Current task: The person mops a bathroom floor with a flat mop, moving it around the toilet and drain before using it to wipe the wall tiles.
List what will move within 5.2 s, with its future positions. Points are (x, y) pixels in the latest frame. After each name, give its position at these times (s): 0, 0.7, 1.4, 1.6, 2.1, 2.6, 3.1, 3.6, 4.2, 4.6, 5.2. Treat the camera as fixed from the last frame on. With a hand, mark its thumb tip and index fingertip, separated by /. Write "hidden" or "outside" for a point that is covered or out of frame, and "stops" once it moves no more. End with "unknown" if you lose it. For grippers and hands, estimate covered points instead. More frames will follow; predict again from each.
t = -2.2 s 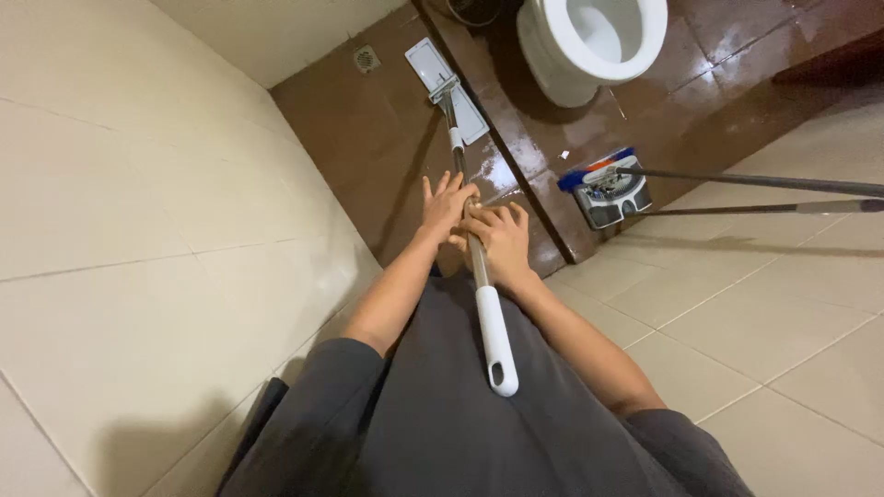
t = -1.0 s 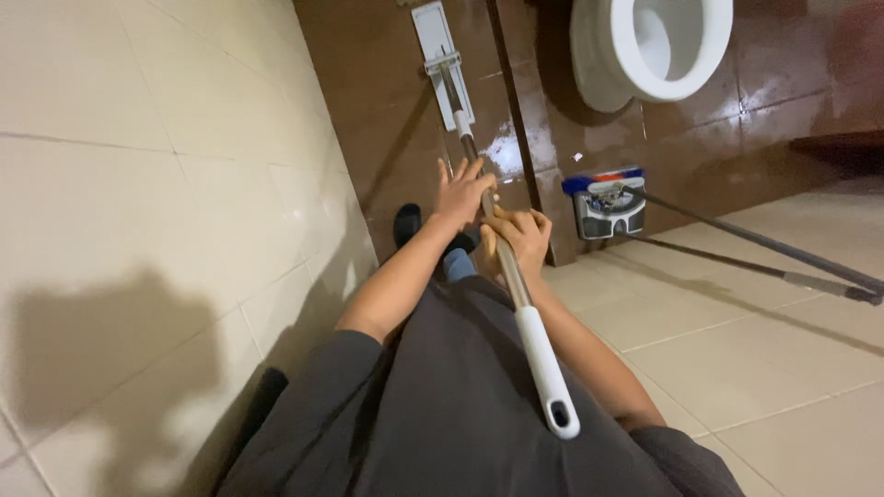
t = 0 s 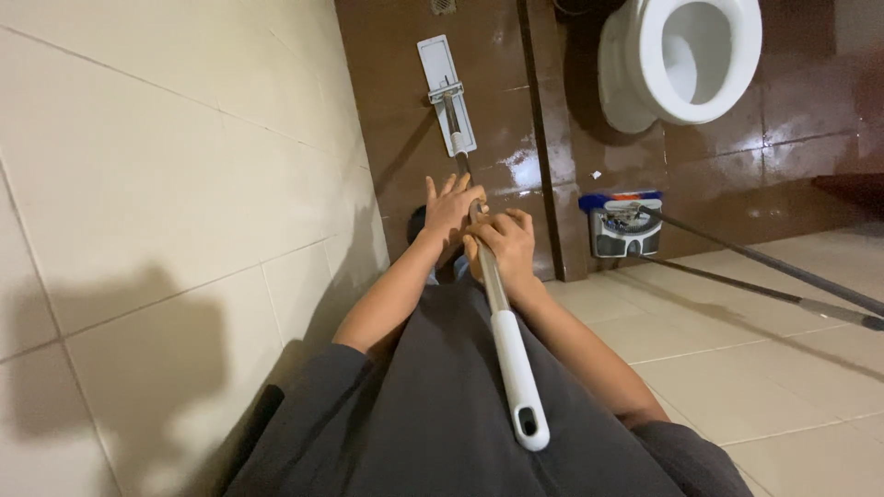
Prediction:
white flat mop with metal pole: (477, 214) (466, 221) (457, 193) (456, 183) (443, 195) (442, 213) (450, 216) (448, 214) (437, 215) stops
left hand: (489, 209)/(481, 203) (479, 216)/(469, 213) (465, 191)/(461, 184) (460, 182)/(459, 175) (458, 183)/(449, 177) (459, 197)/(452, 194) (462, 203)/(457, 198) (456, 202)/(452, 196) (445, 208)/(443, 197) (439, 200)/(441, 194) (448, 215)/(442, 201)
right hand: (467, 235)/(469, 228) (449, 252)/(457, 237) (439, 229)/(446, 210) (435, 220)/(444, 197) (429, 258)/(442, 209) (420, 278)/(439, 239) (441, 246)/(448, 243) (427, 264)/(444, 246) (427, 252)/(437, 246) (426, 249)/(434, 227) (427, 259)/(437, 235)

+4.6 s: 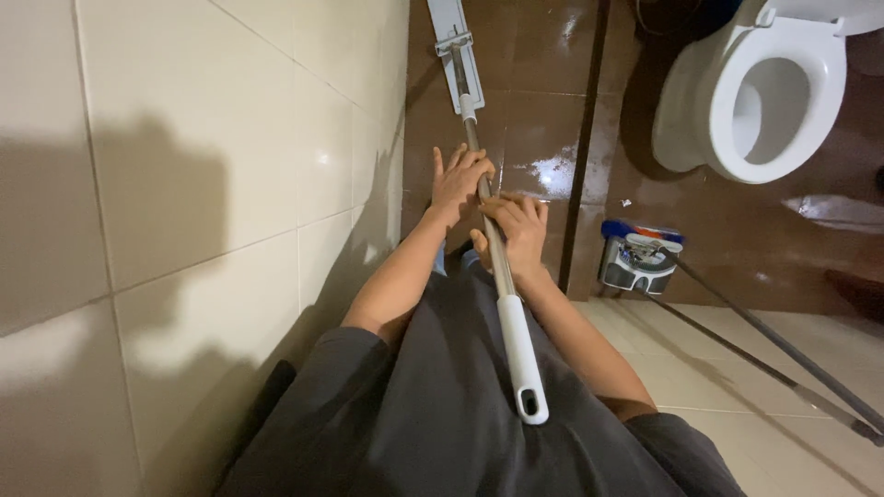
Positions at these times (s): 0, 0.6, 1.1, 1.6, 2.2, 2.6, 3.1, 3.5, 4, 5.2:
white flat mop with metal pole: (485, 191) (485, 197) (487, 201) (479, 214) (508, 235) (535, 242) (545, 249) (529, 246) (538, 249) (569, 211)
left hand: (486, 182)/(489, 177) (492, 200)/(489, 184) (493, 202)/(491, 186) (474, 187)/(480, 188) (510, 212)/(494, 217) (538, 220)/(523, 221) (546, 225)/(535, 222) (522, 231)/(529, 220) (513, 240)/(538, 229) (545, 200)/(559, 192)
right hand: (471, 227)/(484, 207) (471, 237)/(487, 216) (478, 239)/(486, 221) (483, 252)/(487, 234) (530, 266)/(534, 254) (560, 266)/(566, 260) (567, 276)/(581, 272) (538, 284)/(549, 272) (538, 285)/(550, 270) (585, 244)/(592, 232)

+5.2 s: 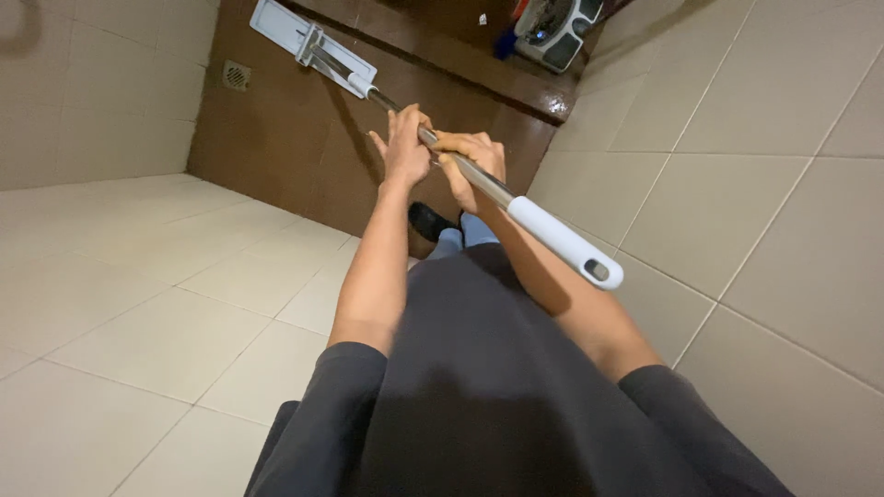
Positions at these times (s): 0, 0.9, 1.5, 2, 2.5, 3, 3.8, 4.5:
white flat mop with metal pole: (430, 138) (423, 121) (455, 135) (467, 139) (466, 135) (481, 149) (487, 142) (483, 141)
left hand: (426, 140)/(427, 123) (419, 123)/(421, 109) (464, 131)/(457, 125) (471, 152)/(467, 118) (475, 131)/(467, 118) (479, 141)/(480, 128) (488, 142)/(485, 122) (481, 135)/(485, 122)
right hand: (441, 160)/(435, 145) (427, 148)/(430, 127) (459, 166)/(455, 140) (455, 164)/(465, 144) (463, 157)/(462, 146) (470, 173)/(470, 162) (482, 170)/(480, 161) (477, 174)/(476, 161)

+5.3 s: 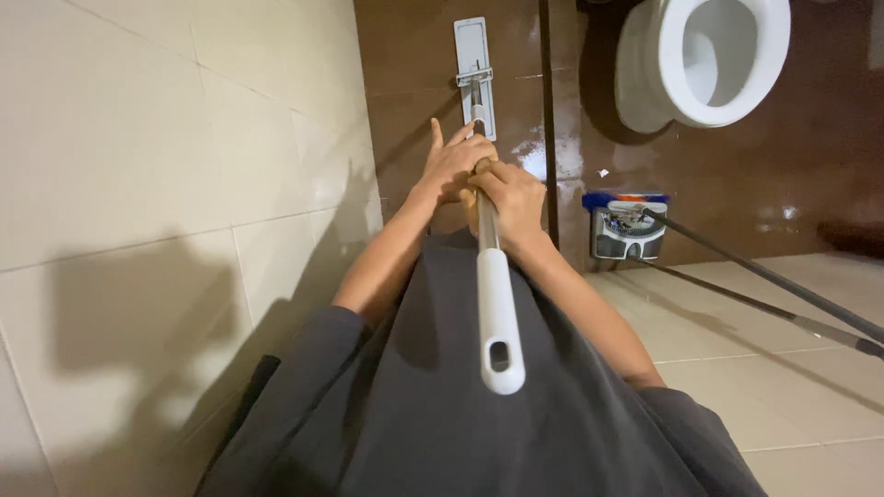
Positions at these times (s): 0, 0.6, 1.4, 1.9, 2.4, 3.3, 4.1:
white flat mop with metal pole: (485, 179) (478, 174) (474, 160) (470, 151) (479, 163) (471, 161) (469, 160)
left hand: (488, 171)/(491, 166) (470, 171)/(480, 161) (461, 158)/(478, 145) (467, 164)/(478, 138) (480, 165)/(486, 154) (474, 151)/(478, 144) (465, 166)/(473, 148)
right hand: (463, 190)/(473, 182) (459, 181)/(464, 175) (459, 202)/(471, 191) (461, 191)/(468, 165) (465, 202)/(481, 178) (464, 201)/(466, 184) (460, 199)/(465, 181)

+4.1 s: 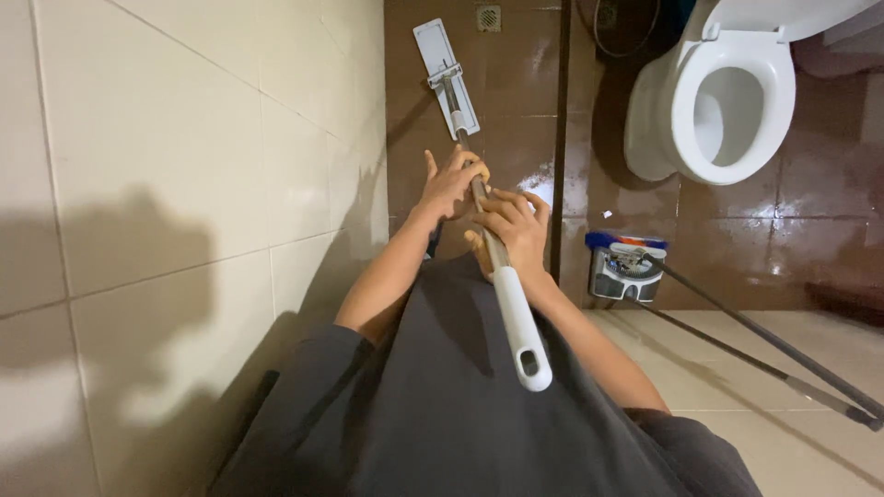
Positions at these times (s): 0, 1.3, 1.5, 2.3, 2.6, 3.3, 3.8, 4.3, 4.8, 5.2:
white flat mop with metal pole: (479, 193) (471, 187) (469, 184) (459, 180) (454, 174) (465, 190) (467, 215) (456, 199) stops
left hand: (473, 196)/(483, 180) (472, 188)/(473, 175) (473, 186)/(474, 172) (465, 179)/(463, 169) (455, 186)/(458, 161) (469, 190)/(469, 179) (477, 207)/(470, 198) (467, 191)/(461, 183) (464, 214)/(459, 191) (459, 214)/(456, 188)
right hand: (469, 234)/(476, 217) (462, 226)/(468, 209) (465, 221)/(467, 209) (457, 224)/(458, 206) (444, 217)/(448, 198) (457, 217)/(467, 205) (467, 240)/(468, 234) (459, 234)/(456, 216) (446, 251)/(447, 226) (441, 251)/(447, 220)

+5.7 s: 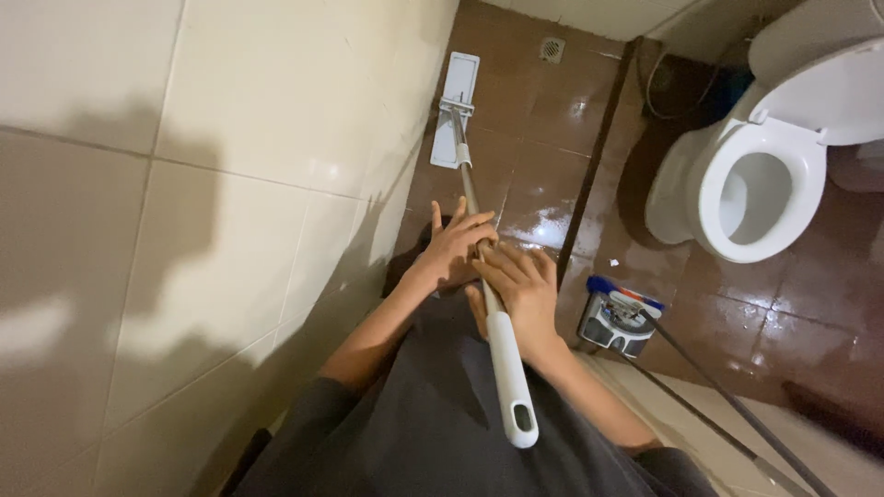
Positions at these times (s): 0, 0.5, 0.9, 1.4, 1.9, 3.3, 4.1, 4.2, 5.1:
white flat mop with metal pole: (482, 246) (474, 230) (474, 220) (469, 215) (469, 206) (468, 229) (464, 218) (464, 215) (464, 204)
left hand: (489, 260)/(492, 240) (484, 237)/(484, 227) (484, 227)/(484, 215) (480, 224)/(479, 217) (480, 222)/(479, 215) (480, 242)/(480, 223) (474, 237)/(475, 220) (470, 235)/(473, 220) (465, 225)/(473, 213)
right hand: (471, 289)/(478, 261) (465, 272)/(470, 241) (466, 261)/(471, 230) (462, 262)/(466, 230) (464, 261)/(466, 227) (447, 272)/(462, 241) (453, 272)/(458, 240) (455, 268)/(459, 237) (446, 264)/(461, 225)

